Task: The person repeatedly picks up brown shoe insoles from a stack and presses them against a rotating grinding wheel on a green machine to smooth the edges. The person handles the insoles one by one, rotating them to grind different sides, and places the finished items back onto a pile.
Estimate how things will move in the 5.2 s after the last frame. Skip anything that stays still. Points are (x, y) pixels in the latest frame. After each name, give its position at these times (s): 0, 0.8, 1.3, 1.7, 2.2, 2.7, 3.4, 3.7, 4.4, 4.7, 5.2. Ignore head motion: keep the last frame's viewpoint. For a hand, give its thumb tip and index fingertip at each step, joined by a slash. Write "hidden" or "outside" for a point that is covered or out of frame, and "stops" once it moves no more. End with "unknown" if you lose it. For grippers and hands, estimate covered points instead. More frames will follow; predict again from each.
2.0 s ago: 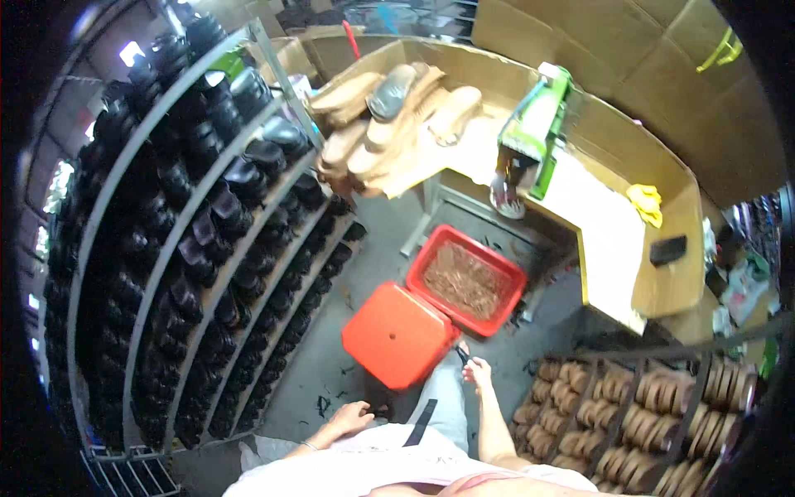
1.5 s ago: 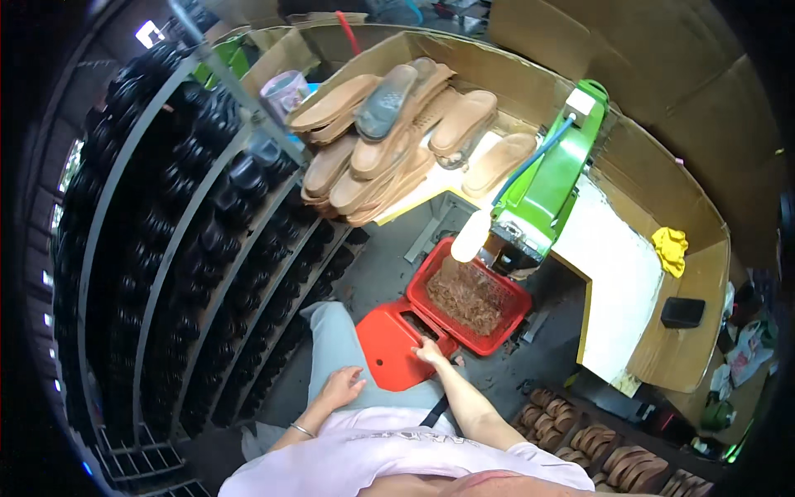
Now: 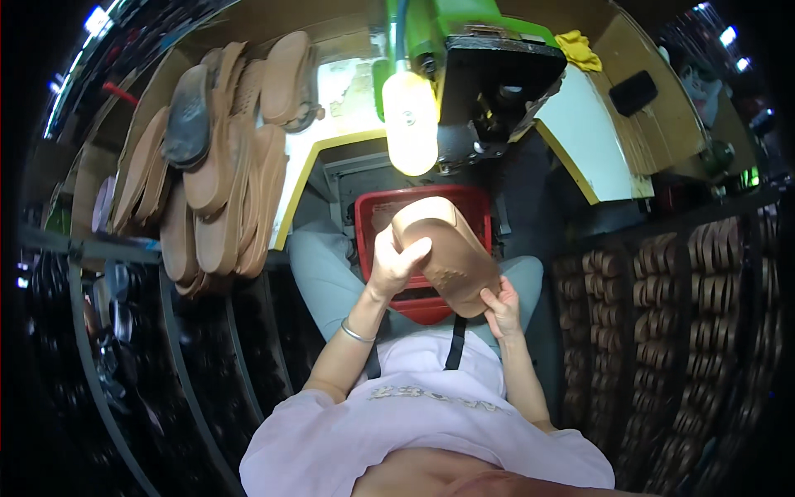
black-stained insole: (188, 116) (188, 116) (190, 117) (380, 239) (475, 256) (504, 248) (434, 231) (407, 248) (477, 264) (497, 252) (454, 228)
left hand: (426, 244)/(424, 212) (371, 200)/(359, 181) (176, 154)/(158, 156) (405, 304)/(385, 270) (471, 218)/(467, 210) (444, 217)/(444, 216) (360, 231)/(364, 214) (327, 272)/(332, 258) (458, 222)/(456, 206) (445, 228)/(438, 203) (391, 226)/(386, 205)
right hand: (484, 291)/(485, 272) (525, 94)/(533, 87) (530, 128)/(540, 117) (421, 295)/(417, 256) (465, 327)/(468, 305) (560, 289)/(575, 268) (534, 186)/(541, 172) (478, 205)/(487, 180) (467, 330)/(475, 308) (545, 296)/(557, 279) (534, 183)/(538, 169)

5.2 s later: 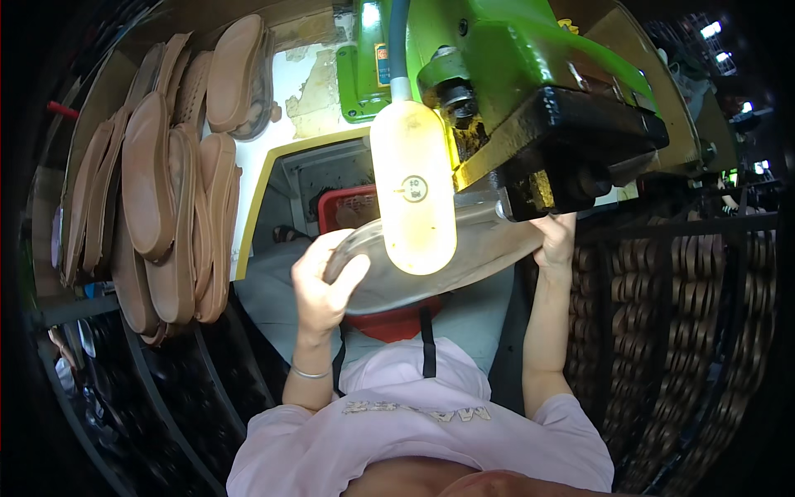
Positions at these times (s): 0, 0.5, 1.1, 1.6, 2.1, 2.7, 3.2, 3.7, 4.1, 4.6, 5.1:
black-stained insole: (437, 257) (429, 256) (406, 268) (415, 260) (402, 266) (453, 257) (383, 280) (435, 279) (449, 277) (560, 204) (532, 93)
left hand: (366, 261)/(358, 234) (359, 266)/(351, 250) (322, 252)/(327, 234) (365, 256)/(350, 239) (357, 231)/(343, 228) (416, 225)/(411, 211) (338, 269)/(324, 272) (432, 260)/(418, 240) (414, 251)/(409, 234) (306, 177)/(297, 151) (251, 93)/(221, 92)
right hand: (529, 205)/(533, 186) (530, 209)/(531, 187) (516, 217)/(513, 203) (500, 227)/(506, 204) (495, 225)/(494, 212) (543, 197)/(538, 188) (448, 233)/(454, 217) (444, 244)/(470, 218) (444, 255)/(468, 226) (616, 196)/(623, 194) (539, 127)/(554, 143)

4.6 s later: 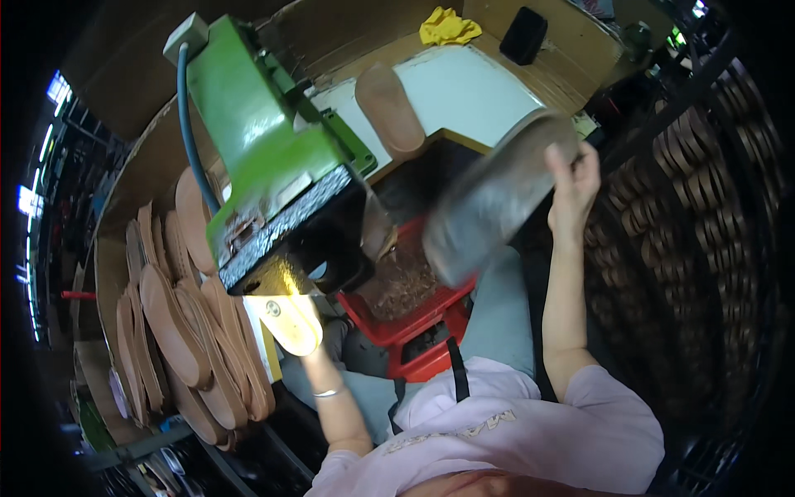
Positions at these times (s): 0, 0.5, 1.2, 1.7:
black-stained insole: (499, 196) (440, 101) hidden hidden
brown insole: (196, 217) (199, 206) (354, 336) (446, 313)
left hand: (281, 287)/(268, 269) (221, 230)/(198, 239) (337, 378)/(267, 351) (418, 295)/(409, 272)
right hand: (548, 156)/(559, 146) (461, 129)/(488, 131) (426, 277)/(416, 263) (468, 367)/(458, 338)

